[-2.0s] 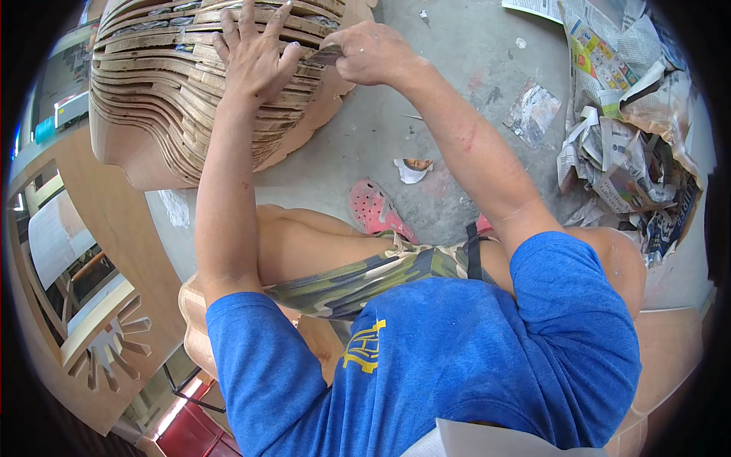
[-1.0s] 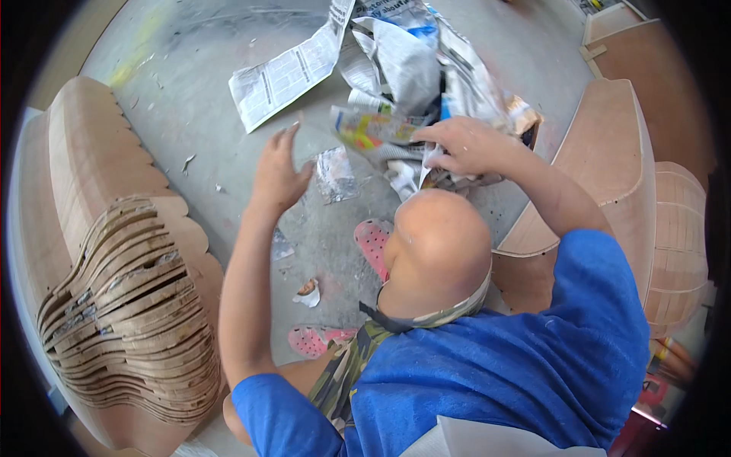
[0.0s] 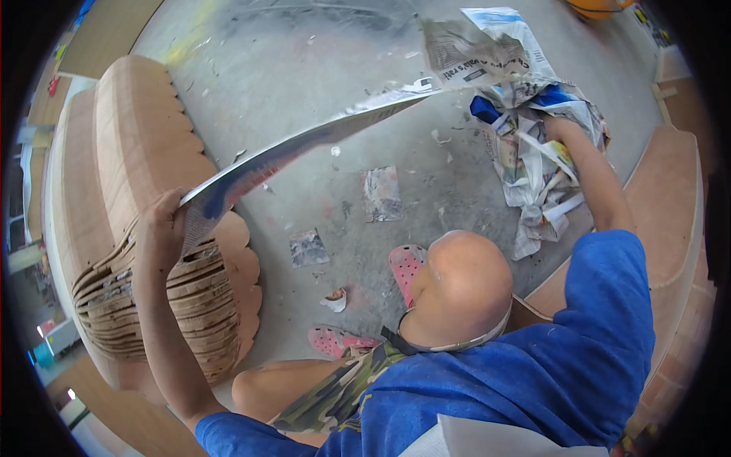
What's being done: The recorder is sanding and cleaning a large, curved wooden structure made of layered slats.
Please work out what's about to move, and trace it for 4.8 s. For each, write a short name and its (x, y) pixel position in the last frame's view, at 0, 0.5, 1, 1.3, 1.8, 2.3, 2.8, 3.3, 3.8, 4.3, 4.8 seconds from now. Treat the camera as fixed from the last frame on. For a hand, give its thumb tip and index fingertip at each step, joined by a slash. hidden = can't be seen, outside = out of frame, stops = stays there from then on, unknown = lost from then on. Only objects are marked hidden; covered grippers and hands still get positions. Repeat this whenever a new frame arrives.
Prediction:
newspaper sheet with blue print: (291, 149) (318, 224) (306, 335) (318, 339) (325, 333) (325, 341) (290, 358) (282, 350) (260, 357) (280, 346) (227, 130)
crumpled bundle of newspapers: (537, 154) (522, 163) (516, 131) (467, 140) stops
crumpled newspaper scrap with green patch: (468, 55) (416, 46) (347, 187) (332, 216) (392, 205) (387, 143) (343, 134) stops
left hand: (184, 204)/(187, 185) (223, 290)/(216, 297) (219, 387)/(219, 376) (228, 406)/(220, 395) (238, 407)/(239, 409) (277, 399)/(276, 398) (242, 408)/(240, 403) (226, 378)/(222, 371) (198, 377)/(200, 373) (244, 392)/(202, 364) (295, 367)/(274, 365)
right hand: (546, 144)/(545, 124) (472, 57)/(466, 35) (490, 56)/(488, 41) (366, 264)/(329, 255) (344, 237)/(352, 218) (337, 137)/(325, 127) (261, 340)/(239, 338) (229, 366)/(225, 360) (213, 379)/(195, 376) (237, 363)/(223, 362) (129, 209)/(118, 198)

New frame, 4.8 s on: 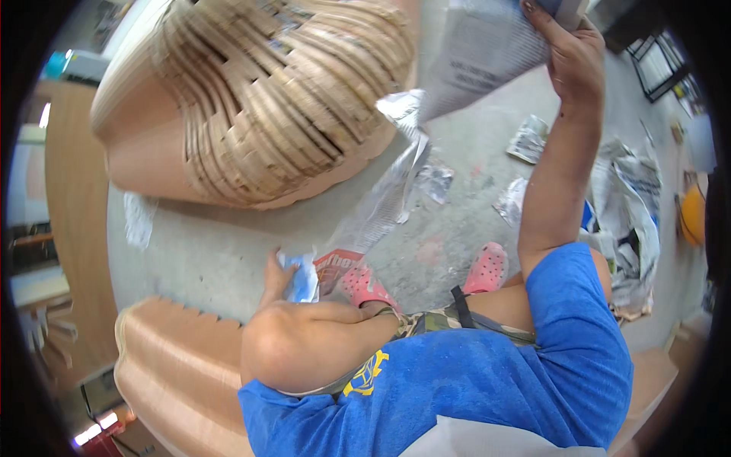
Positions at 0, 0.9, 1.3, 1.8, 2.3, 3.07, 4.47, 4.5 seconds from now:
newspaper sheet with blue print: (485, 51) (452, 93) (380, 108) (374, 95) (321, 149) (281, 66) (338, 98) (338, 97)
long newspaper strip with red end: (375, 208) (377, 245) stops
blue and white newspaper scrap: (300, 278) hidden hidden (334, 265) stops
left hand: (300, 262)/(281, 242) (421, 81)/(360, 7) (347, 75)/(321, 50) (330, 75)/(324, 55) (240, 95)/(267, 74) (247, 95)/(245, 76) (285, 104)/(280, 72) (287, 105)/(284, 72)
right hand: (542, 9)/outside (504, 1)/outside (438, 42)/(434, 21) (393, 46)/(376, 36) (374, 78)/(336, 70) (348, 73)/(365, 33) (402, 67)/(381, 62) (403, 60)/(384, 54)

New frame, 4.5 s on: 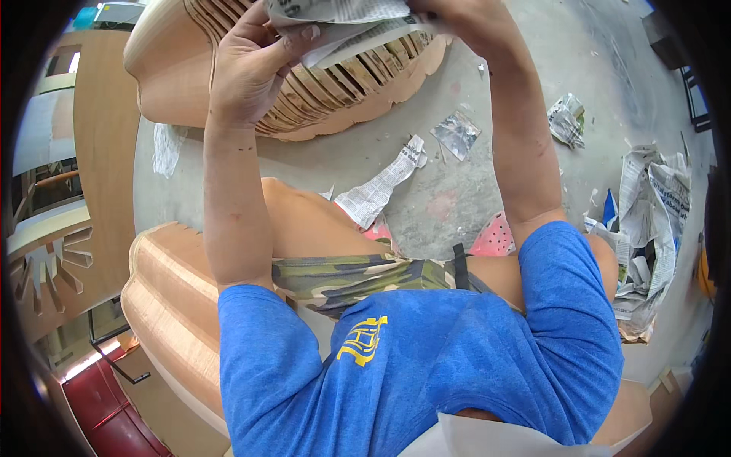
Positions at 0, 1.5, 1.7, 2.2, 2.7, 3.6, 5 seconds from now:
newspaper sheet with blue print: (343, 25) (372, 45) (362, 36) (348, 14) (332, 11) (358, 20) (324, 6)
left hand: (293, 30)/(294, 3) (333, 19)/(347, 1) (341, 16)/(346, 9) (359, 27)/outside (314, 12)/outside (339, 33)/(341, 23) (317, 6)/outside
right hand: outside (368, 10)/outside (357, 8)/outside (372, 39)/(358, 15) (369, 15)/outside outside (368, 3)/(358, 2)

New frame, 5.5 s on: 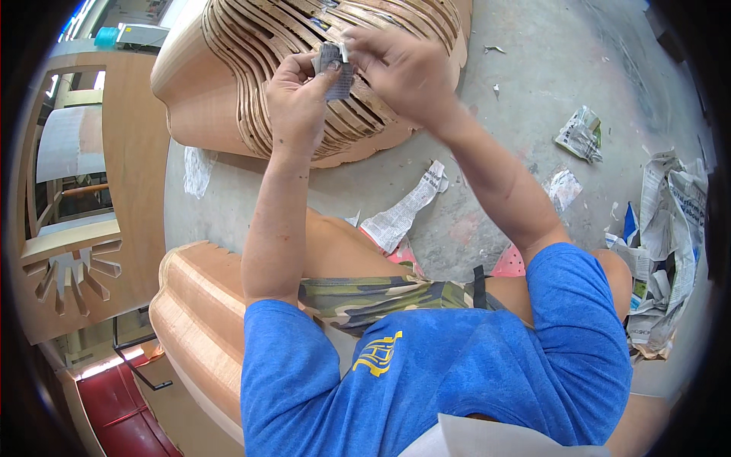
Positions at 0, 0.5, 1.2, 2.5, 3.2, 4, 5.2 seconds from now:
newspaper sheet with blue print: (335, 71) (367, 70) (342, 48) hidden (396, 66) (388, 76) hidden
left hand: (335, 66)/(329, 59) (355, 57)/(364, 58) (327, 46)/(336, 41) outside (384, 58)/(392, 51) (377, 69)/(381, 64) (382, 78)/(384, 66)
right hand: (358, 56)/(350, 24) (362, 46)/(368, 40) (352, 65)/(352, 53) (412, 2)/outside (409, 80)/(409, 74) (403, 92)/(398, 83) (388, 92)/(394, 92)

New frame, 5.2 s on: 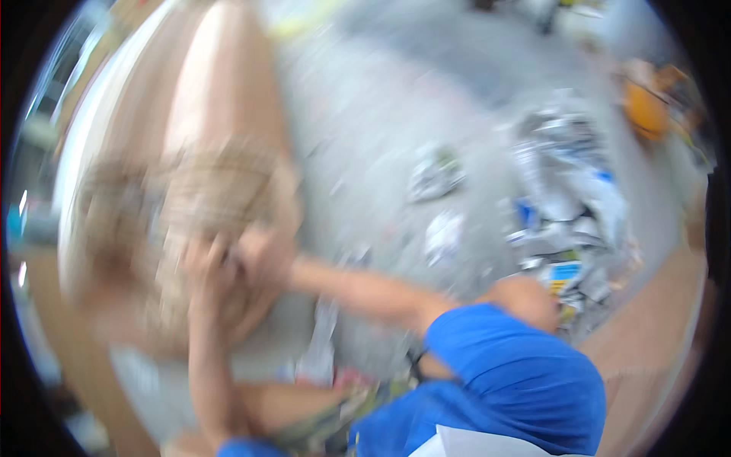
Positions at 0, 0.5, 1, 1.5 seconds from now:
newspaper sheet with blue print: hidden hidden (228, 248) (211, 244)
left hand: (228, 258)/(224, 246) (225, 254)/(224, 247) (184, 247)/(181, 236) (191, 247)/(184, 236)
right hand: (240, 266)/(245, 262) (241, 259)/(228, 249) (246, 253)/(243, 249) (234, 249)/(224, 244)

